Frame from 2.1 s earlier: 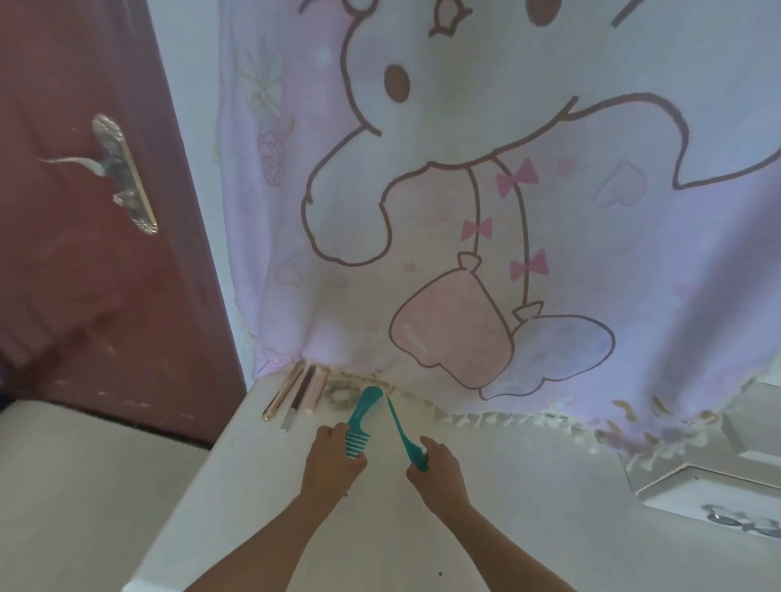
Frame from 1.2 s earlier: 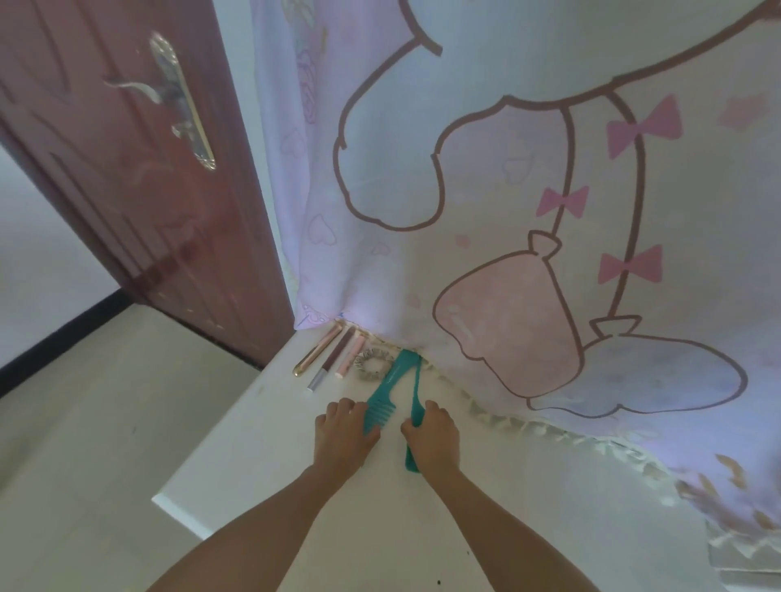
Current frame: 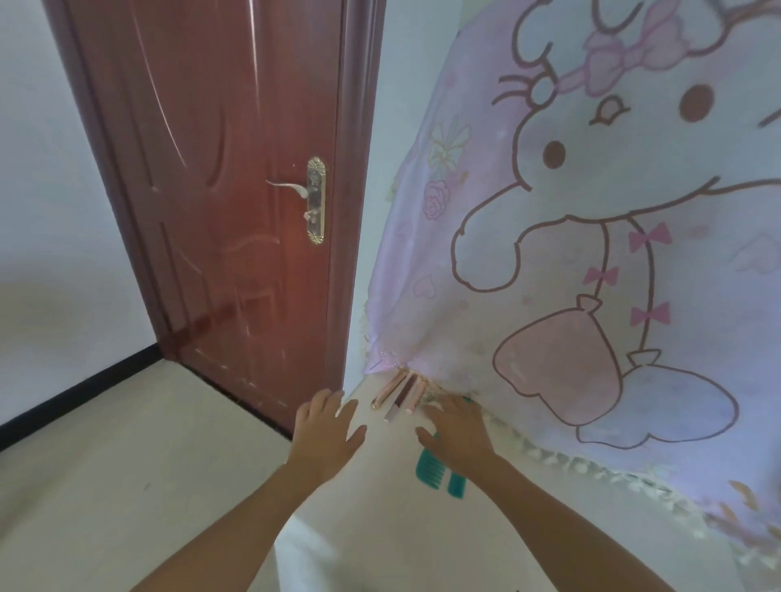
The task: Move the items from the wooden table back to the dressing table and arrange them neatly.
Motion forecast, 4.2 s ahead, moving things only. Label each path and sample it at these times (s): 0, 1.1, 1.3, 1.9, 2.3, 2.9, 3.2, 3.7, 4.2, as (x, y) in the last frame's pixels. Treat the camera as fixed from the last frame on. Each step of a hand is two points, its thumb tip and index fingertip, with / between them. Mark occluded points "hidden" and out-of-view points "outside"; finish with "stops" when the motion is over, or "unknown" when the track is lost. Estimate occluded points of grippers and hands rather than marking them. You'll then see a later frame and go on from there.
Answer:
right hand: (417, 421)/(420, 402) outside unknown

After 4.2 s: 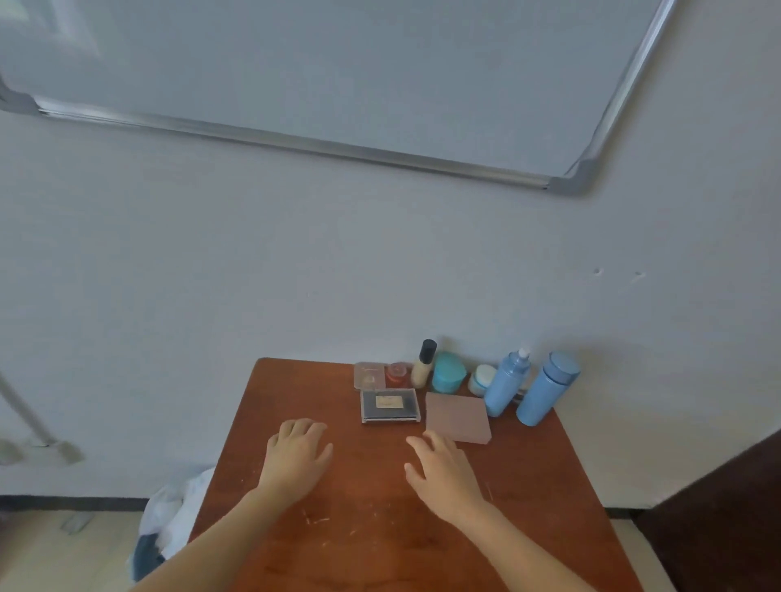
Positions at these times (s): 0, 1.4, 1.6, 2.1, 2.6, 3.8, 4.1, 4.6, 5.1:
small clear pink square compact: (369, 376) (330, 389) (321, 391) (319, 383) (344, 389) hidden hidden hidden hidden
small round red pot: (397, 373) hidden hidden (374, 375) (410, 400) hidden hidden hidden hidden
left hand: (329, 437)/(327, 418) (321, 402)/(327, 369) (317, 410)/(317, 373) (326, 392)/(319, 361) (351, 399)/(350, 363) unknown
right hand: (403, 459)/(403, 429) (387, 380)/(380, 363) (385, 378)/(382, 357) (371, 382)/(364, 365) (408, 410)/(402, 402) unknown

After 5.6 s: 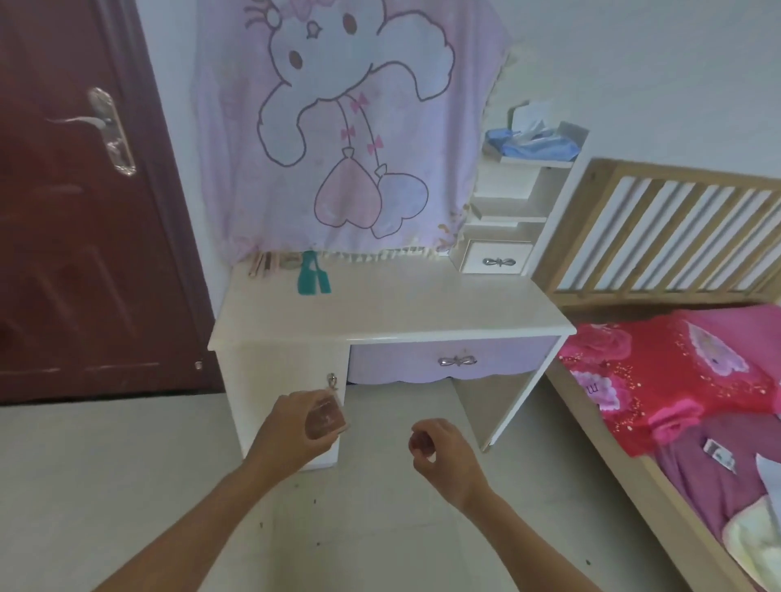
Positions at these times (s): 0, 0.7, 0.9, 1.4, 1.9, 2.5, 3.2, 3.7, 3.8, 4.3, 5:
small clear pink square compact: (323, 417) (309, 294) (313, 287) (327, 259) (331, 263) (331, 259) (331, 259) hidden hidden hidden hidden
small round red pot: (421, 443) (372, 299) (367, 287) (349, 258) (348, 255) (347, 252) (347, 252) hidden hidden hidden hidden
left hand: (337, 431)/(333, 392) (318, 303)/(310, 283) (321, 295)/(313, 279) (330, 266)/(324, 253) (331, 270)/(331, 256) (308, 270)/(301, 262) (197, 367)/(159, 369) outside outside unknown
right hand: (422, 450)/(415, 438) (375, 307)/(370, 303) (369, 296)/(363, 293) (350, 266)/(345, 266) (345, 260)/(340, 261) (346, 289)/(336, 276) (235, 337)/(204, 329) outside outside outside unknown

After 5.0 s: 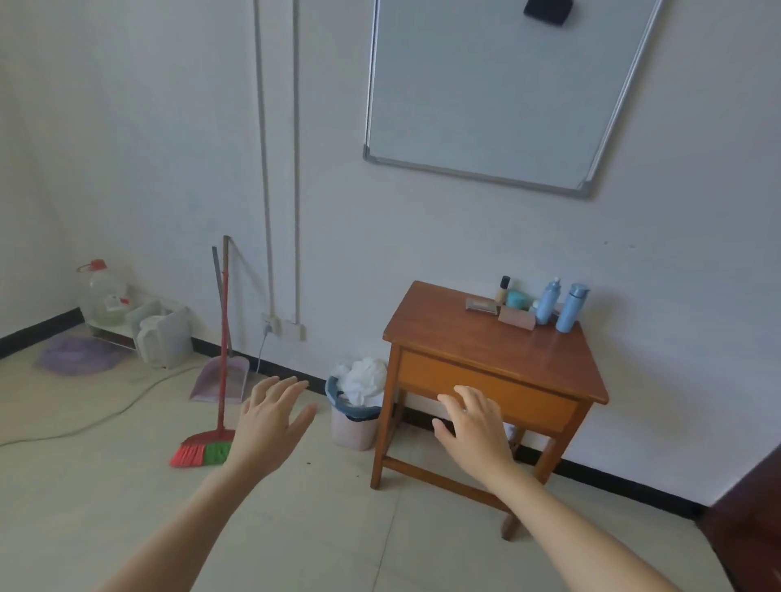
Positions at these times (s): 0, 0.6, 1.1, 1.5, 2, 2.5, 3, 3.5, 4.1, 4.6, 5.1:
black palette with label: (481, 305) (481, 305) (481, 305) (481, 305) (481, 305) (482, 310) (470, 311) (456, 301) (490, 343) (474, 482) outside
dusty pink rectangular palette: (516, 317) (516, 317) (516, 317) (516, 317) (516, 317) (511, 316) (507, 318) (495, 317) (523, 377) outside outside
left hand: (311, 399)/(304, 374) (394, 336)/(392, 325) (435, 323)/(431, 316) (457, 299)/(456, 296) (479, 310)/(480, 302) (482, 315)/(481, 301) (473, 315)/(470, 300) (455, 306)/(461, 291) (486, 349)/(509, 335) (461, 485)/(510, 484) outside
right hand: (434, 415)/(437, 391) (487, 365)/(495, 353) (488, 338)/(491, 331) (497, 315)/(502, 311) (506, 317)/(513, 311) (506, 323)/(511, 312) (501, 324)/(510, 313) (484, 321)/(503, 313) (503, 373)/(540, 375) (432, 568)/outside outside

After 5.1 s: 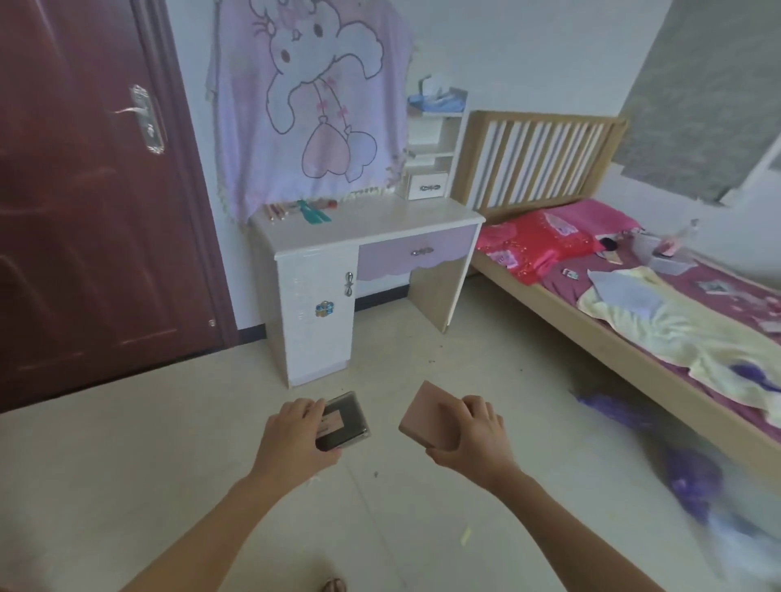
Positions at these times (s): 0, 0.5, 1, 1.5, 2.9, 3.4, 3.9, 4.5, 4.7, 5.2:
black palette with label: (337, 422) (372, 308) (402, 271) (407, 240) (368, 212) (355, 205) stops
dusty pink rectangular palette: (434, 419) (451, 318) (470, 280) (461, 247) (399, 209) (379, 208) (371, 209) (372, 201) stops
left hand: (341, 440)/(327, 398) (376, 318)/(363, 294) (406, 278)/(397, 260) (418, 244)/(398, 235) (376, 213)/(360, 207) (358, 205)/(348, 197) (355, 206)/(349, 199) (360, 204)/(352, 197) (362, 204)/(350, 197) (379, 215)/(362, 211)
right hand: (426, 446)/(439, 391) (443, 329)/(456, 298) (464, 287)/(472, 264) (463, 250)/(463, 233) (405, 207)/(397, 197) (384, 205)/(376, 197) (378, 205)/(367, 198) (378, 204)/(368, 197) (380, 202)/(369, 194) (395, 215)/(381, 209)

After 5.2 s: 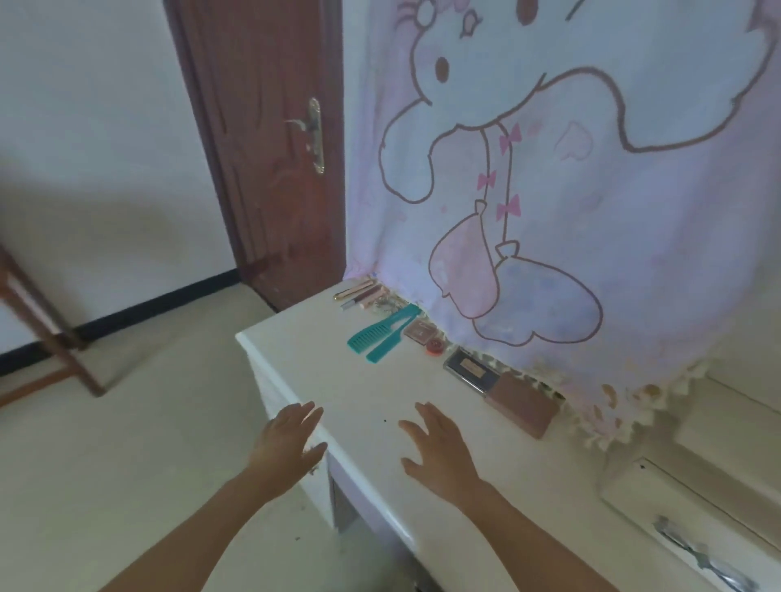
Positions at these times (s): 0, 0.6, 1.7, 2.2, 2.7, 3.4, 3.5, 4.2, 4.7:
left hand: (326, 433)/(321, 395) outside unknown
right hand: (404, 474)/(405, 432) outside outside outside outside outside outside outside outside

